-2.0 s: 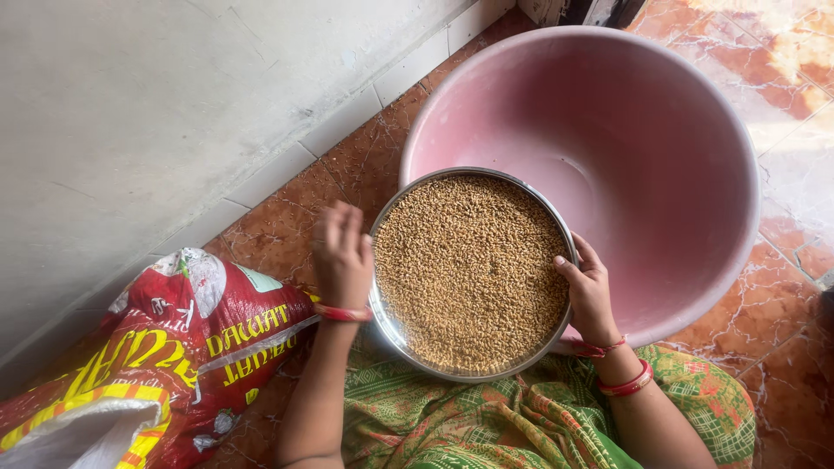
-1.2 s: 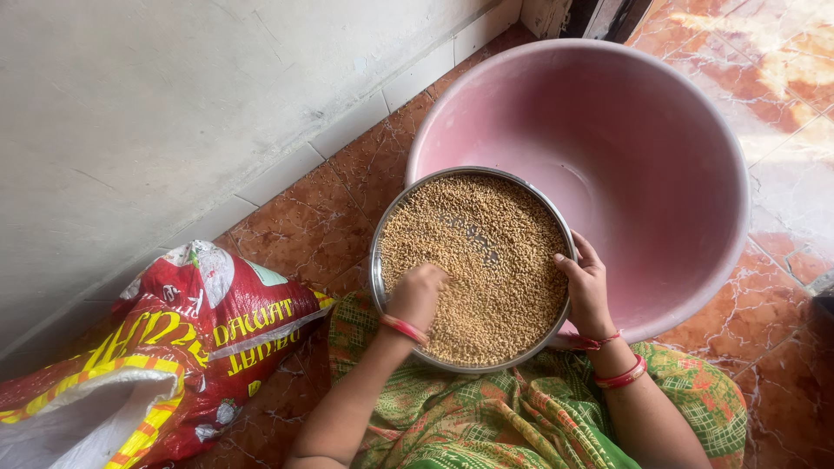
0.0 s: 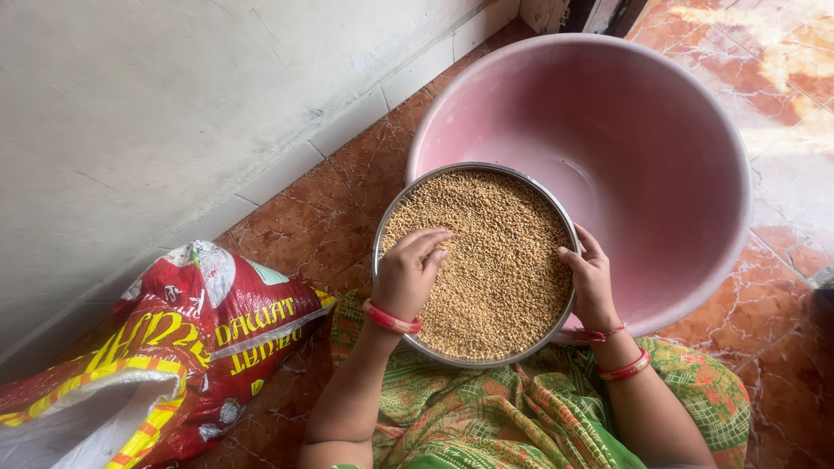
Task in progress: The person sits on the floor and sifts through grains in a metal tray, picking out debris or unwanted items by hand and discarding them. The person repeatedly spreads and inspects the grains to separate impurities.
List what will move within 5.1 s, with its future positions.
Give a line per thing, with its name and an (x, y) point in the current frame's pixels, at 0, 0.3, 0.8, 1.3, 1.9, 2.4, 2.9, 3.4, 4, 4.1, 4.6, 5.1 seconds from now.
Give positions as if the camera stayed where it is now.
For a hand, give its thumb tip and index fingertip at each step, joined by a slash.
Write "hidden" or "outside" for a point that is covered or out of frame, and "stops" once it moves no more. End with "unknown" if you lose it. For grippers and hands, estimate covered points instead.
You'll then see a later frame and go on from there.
round metal tray of grains: (476, 264) (474, 264) (476, 263) (476, 265) (484, 262) (531, 270) (514, 266) (516, 262) stops
left hand: (441, 252)/(444, 240) (435, 251)/(439, 246) (470, 265)/(465, 265) (473, 265)/(471, 264) (401, 224)/(387, 202) (439, 219)/(444, 203) (434, 217)/(441, 210) (480, 221)/(476, 204) (506, 226)/(507, 227) stops
right hand: (561, 248)/(564, 223) (559, 248)/(563, 221) (561, 248)/(564, 223) (561, 250)/(564, 225) (567, 250)/(571, 221) (617, 252)/(625, 222) (602, 244)/(605, 223) (603, 237)/(607, 216) stops

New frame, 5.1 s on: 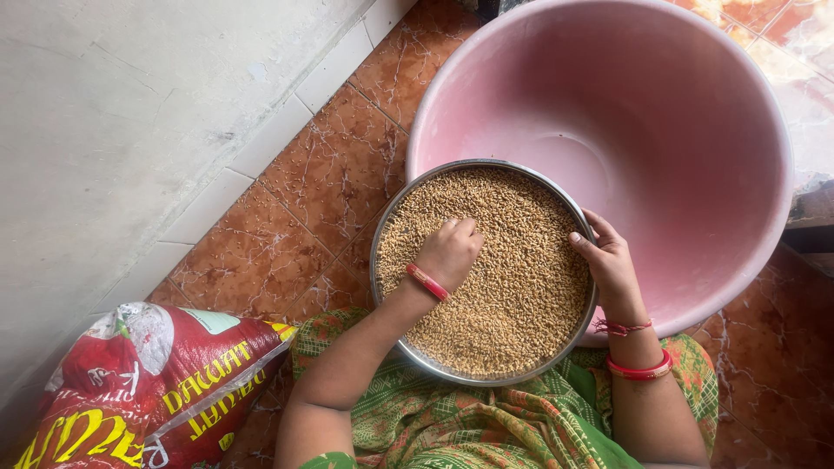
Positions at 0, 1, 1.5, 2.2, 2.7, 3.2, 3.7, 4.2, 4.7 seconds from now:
left hand: (473, 242)/(473, 241) (502, 216)/(500, 221) (422, 192)/(428, 194) (425, 236)/(424, 229) (524, 269)/(514, 221) (456, 260)/(464, 257) (482, 242)/(482, 238) (548, 216)/(541, 191) (550, 327)/(555, 301)

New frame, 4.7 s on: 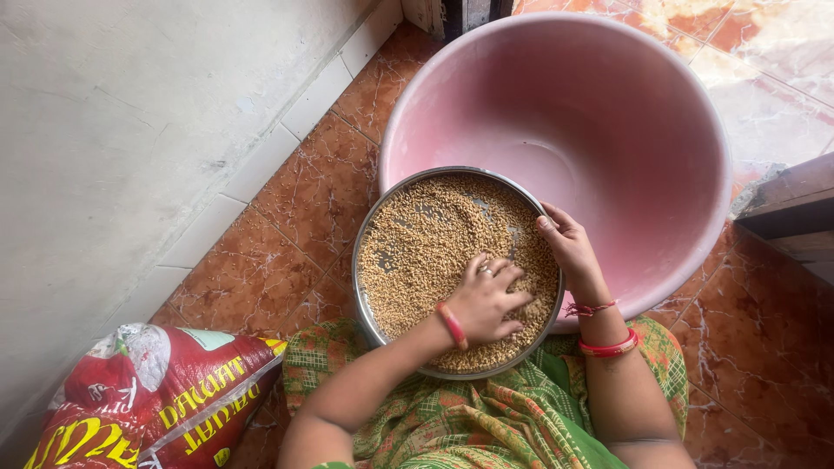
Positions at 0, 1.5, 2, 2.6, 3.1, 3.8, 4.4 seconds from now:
left hand: (520, 321)/(523, 296) (472, 294)/(475, 295) (427, 242)/(432, 232) (474, 219)/(467, 216) (442, 200)/(443, 203) (449, 206)/(448, 203) (442, 199)/(443, 200)

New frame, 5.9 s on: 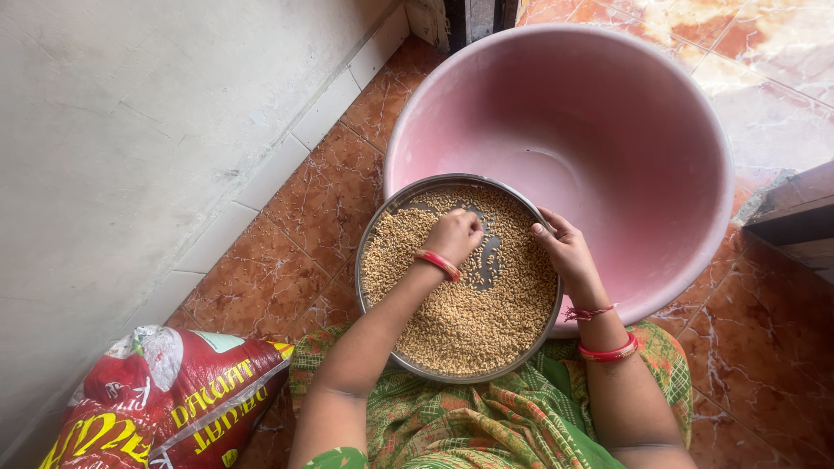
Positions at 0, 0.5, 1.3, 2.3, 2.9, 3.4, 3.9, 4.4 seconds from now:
left hand: (480, 229)/(475, 232) (485, 253)/(483, 252) (494, 259)/(489, 255) (490, 257)/(483, 255) (476, 258)/(476, 259) (461, 250)/(458, 252) (471, 253)/(464, 252) (328, 219)/(311, 204)

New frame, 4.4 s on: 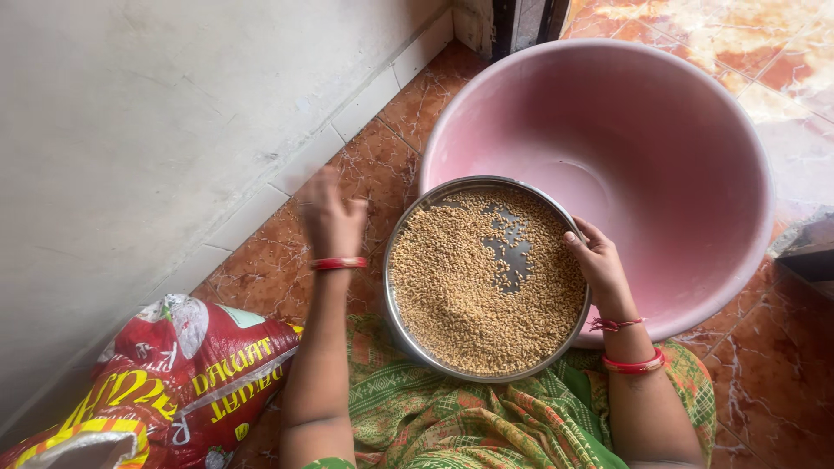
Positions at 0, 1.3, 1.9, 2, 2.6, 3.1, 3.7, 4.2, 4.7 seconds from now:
left hand: (366, 204)/(352, 187) (454, 254)/(460, 240) (545, 230)/(538, 206) (567, 254)/(561, 229) (485, 245)/(482, 231) (560, 271)/(554, 239) (452, 239)/(457, 231) (507, 273)/(489, 236) (463, 270)/(471, 270)

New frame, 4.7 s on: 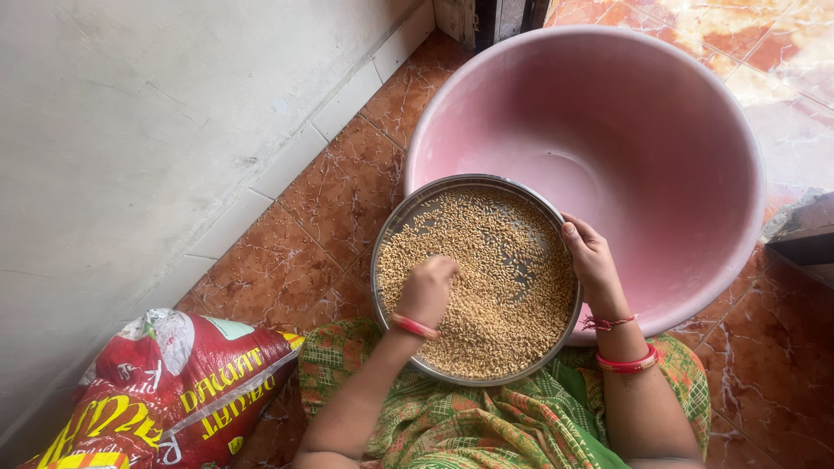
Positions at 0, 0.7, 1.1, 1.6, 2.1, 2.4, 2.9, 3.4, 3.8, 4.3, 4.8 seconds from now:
left hand: (451, 272)/(460, 272) (475, 228)/(472, 222) (489, 212)/(483, 211) (297, 237)/(298, 237) (318, 277)/(265, 237) (417, 339)/(397, 292) (420, 259)/(407, 236) (507, 310)/(497, 278) (439, 268)/(443, 263) (408, 269)/(396, 253) (458, 232)/(443, 210)

